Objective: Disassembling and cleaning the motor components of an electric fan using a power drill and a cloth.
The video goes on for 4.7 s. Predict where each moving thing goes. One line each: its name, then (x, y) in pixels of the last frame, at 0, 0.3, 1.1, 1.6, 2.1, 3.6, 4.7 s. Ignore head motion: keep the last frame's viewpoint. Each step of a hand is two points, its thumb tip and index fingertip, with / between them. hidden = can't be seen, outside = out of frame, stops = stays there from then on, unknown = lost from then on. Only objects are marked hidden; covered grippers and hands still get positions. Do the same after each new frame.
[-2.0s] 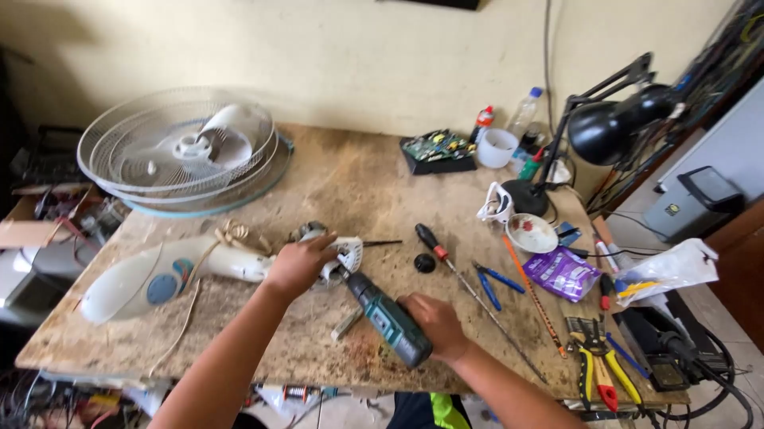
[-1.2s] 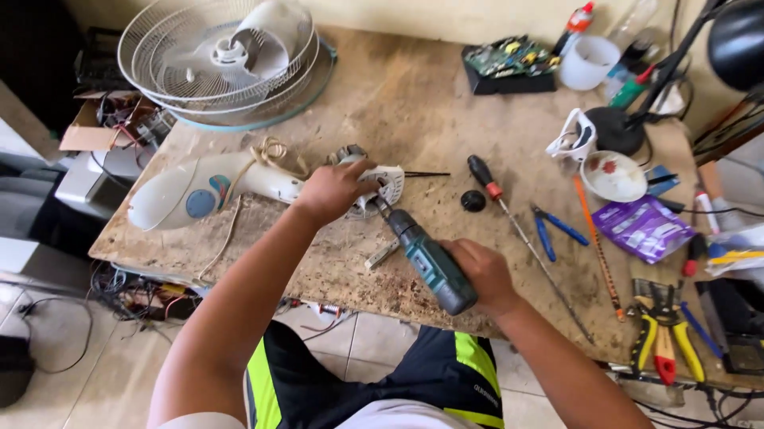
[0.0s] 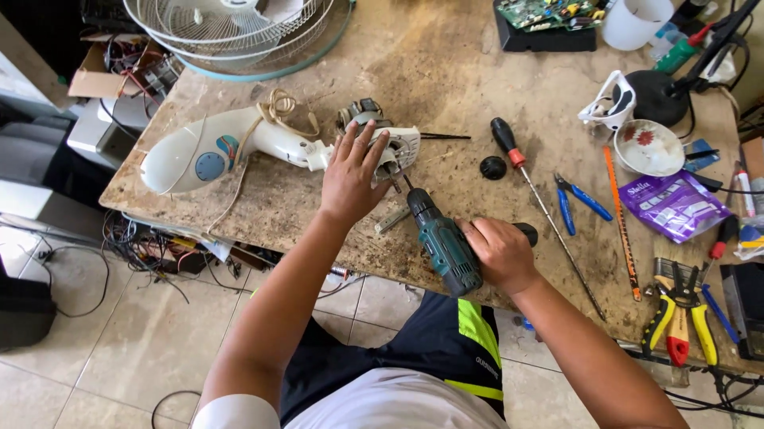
teal cordless drill: (449, 248) (447, 242) (450, 238) (448, 238) (451, 240) (433, 248) (437, 248)
left hand: (388, 182)/(387, 131) (406, 182)/(389, 127) (404, 180)/(389, 128) (405, 178)/(388, 128) (387, 178)/(388, 128) (383, 186)/(388, 149) (376, 181)/(385, 152)
right hand: (467, 236)/(460, 219) (467, 227)/(462, 213) (471, 223)/(459, 209) (469, 225)/(459, 209) (470, 226)/(463, 210) (453, 237)/(445, 221) (456, 236)/(451, 221)

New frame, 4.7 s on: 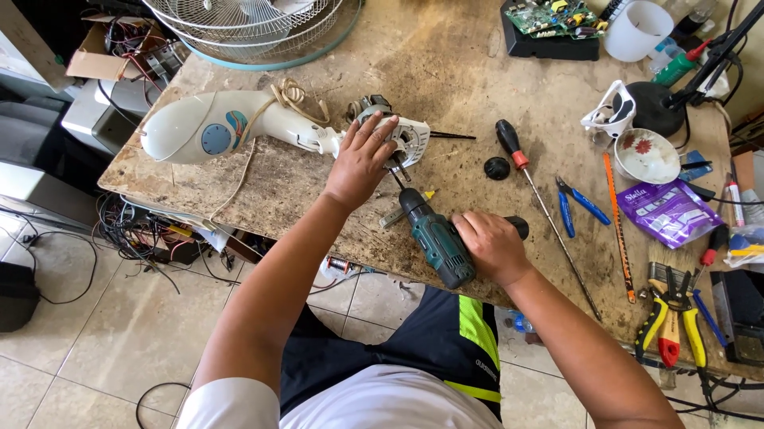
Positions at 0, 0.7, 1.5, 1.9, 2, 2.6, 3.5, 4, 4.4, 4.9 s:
teal cordless drill: (442, 243) (440, 241) (440, 241) (441, 238) (439, 238) (437, 241) (439, 238) (437, 239) (452, 252) (494, 254)
right hand: (461, 232)/(456, 218) (461, 232)/(452, 215) (461, 232)/(455, 216) (458, 231)/(453, 213) (457, 228)/(450, 211) (456, 235)/(449, 216) (456, 233)/(452, 213) (458, 230)/(451, 215) (468, 242)/(462, 219) (525, 264)/(513, 232)

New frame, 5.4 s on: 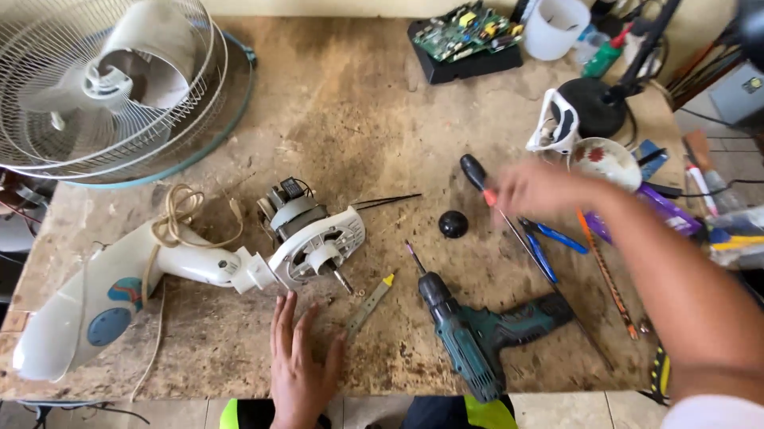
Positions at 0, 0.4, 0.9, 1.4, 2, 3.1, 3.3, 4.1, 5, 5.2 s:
translucent white plastic cup: (555, 27) (550, 36) (432, 90) (508, 124) (560, 171) (399, 131) stops
thin bent black wire: hidden hidden (431, 92) hidden hidden (384, 132) stops
short brown wire piece: hidden hidden (423, 92) hidden hidden (538, 189) stops
left hand: (342, 336)/(316, 306) (325, 325)/(315, 314) (325, 327)/(319, 319) (327, 330)/(320, 319) (327, 329)/(317, 317) (329, 325)/(319, 304) (333, 310)/(329, 299) (342, 313)/(334, 309) (347, 300)/(342, 298) (347, 300)/(342, 299)
right hand: (504, 213)/(499, 221) (556, 36)/(552, 38) (455, 121)/(448, 120) (542, 141)/(544, 139) (597, 191)/(584, 190) (404, 195)/(412, 189) (360, 302)/(363, 288) (364, 328)/(356, 317) (415, 187)/(412, 169) (417, 167)/(412, 148)

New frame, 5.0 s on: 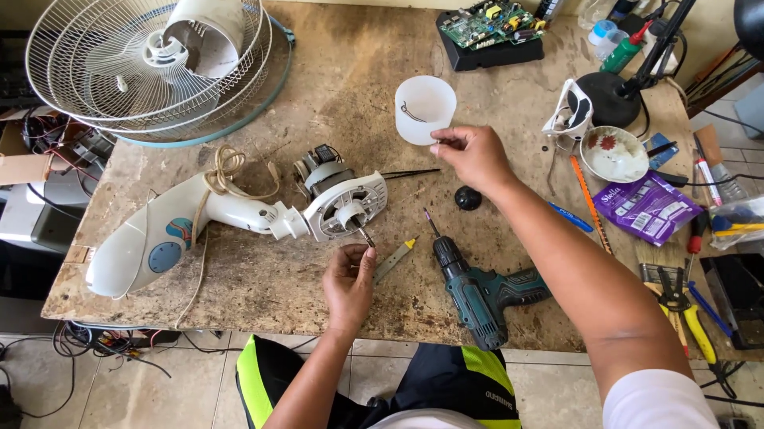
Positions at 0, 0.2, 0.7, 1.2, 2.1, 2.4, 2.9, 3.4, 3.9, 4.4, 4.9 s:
right hand: (438, 154)/(435, 138) (440, 137)/(437, 120) (406, 228)/(397, 214) (391, 245)/(382, 235) (386, 254)/(381, 238) (388, 253)/(383, 234) (376, 259)/(384, 242) (382, 256)/(389, 249) (393, 243)/(392, 243) (423, 154)/(423, 151) (431, 107)/(433, 93)

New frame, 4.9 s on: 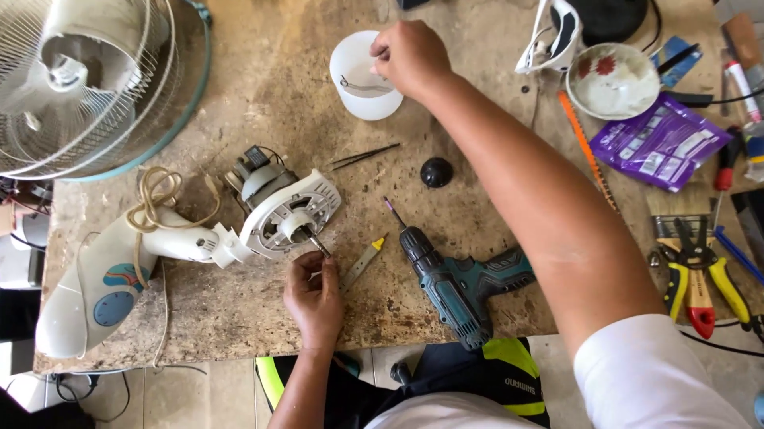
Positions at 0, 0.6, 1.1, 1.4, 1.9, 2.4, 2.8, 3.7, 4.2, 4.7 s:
thin bent black wire: (358, 85) (358, 85) (358, 85) (358, 85) (358, 85) (358, 85) (347, 77) hidden hidden (589, 112)
left hand: (328, 260)/(323, 258) (324, 261)/(319, 258) (318, 263)/(315, 259) (324, 259)/(324, 261) (329, 259)/(326, 262) (327, 259)/(326, 262) (327, 259)/(326, 261) (328, 259)/(327, 262) (328, 259)/(328, 258) (267, 272)/(249, 253)
right hand: (371, 71)/(371, 52) (362, 205)/(368, 195) (366, 75)/(375, 71) (375, 99)/(379, 78) (373, 106)/(362, 83) (379, 91)/(375, 90) (386, 78)/(375, 91) (410, 34)/(409, 49) (638, 77)/(628, 70) (397, 179)/(409, 161)

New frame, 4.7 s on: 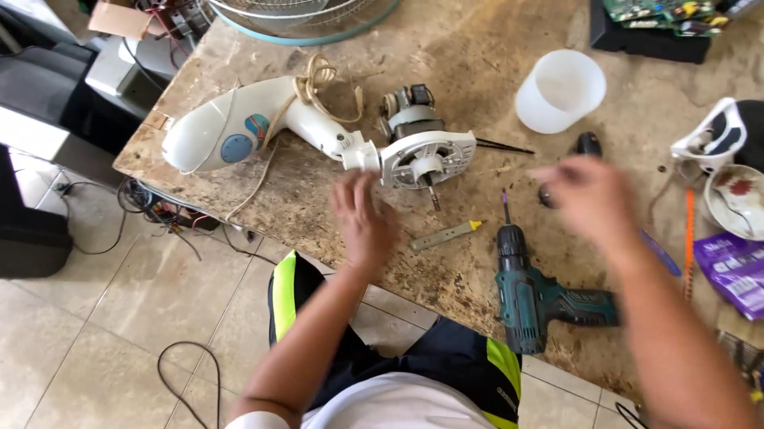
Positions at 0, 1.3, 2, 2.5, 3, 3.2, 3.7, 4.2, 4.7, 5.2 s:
white fan body with motor: (298, 119) (298, 109) (292, 107) (284, 96) (295, 104) (299, 113) (302, 117) (302, 120) (298, 106) (296, 121)
white plastic motor cover: (426, 161) (463, 184) outside outside outside outside outside outside outside hidden
left hand: (376, 194)/(379, 169) (386, 157)/(373, 128) (376, 170)/(378, 133) (366, 158)/(371, 129) (375, 165)/(376, 129) (378, 170)/(377, 134) (379, 171)/(377, 135) (383, 171)/(376, 135) (386, 161)/(381, 122) (372, 191)/(361, 148)
right hand: (539, 178)/(551, 170) (458, 204)/(489, 201) outside unknown

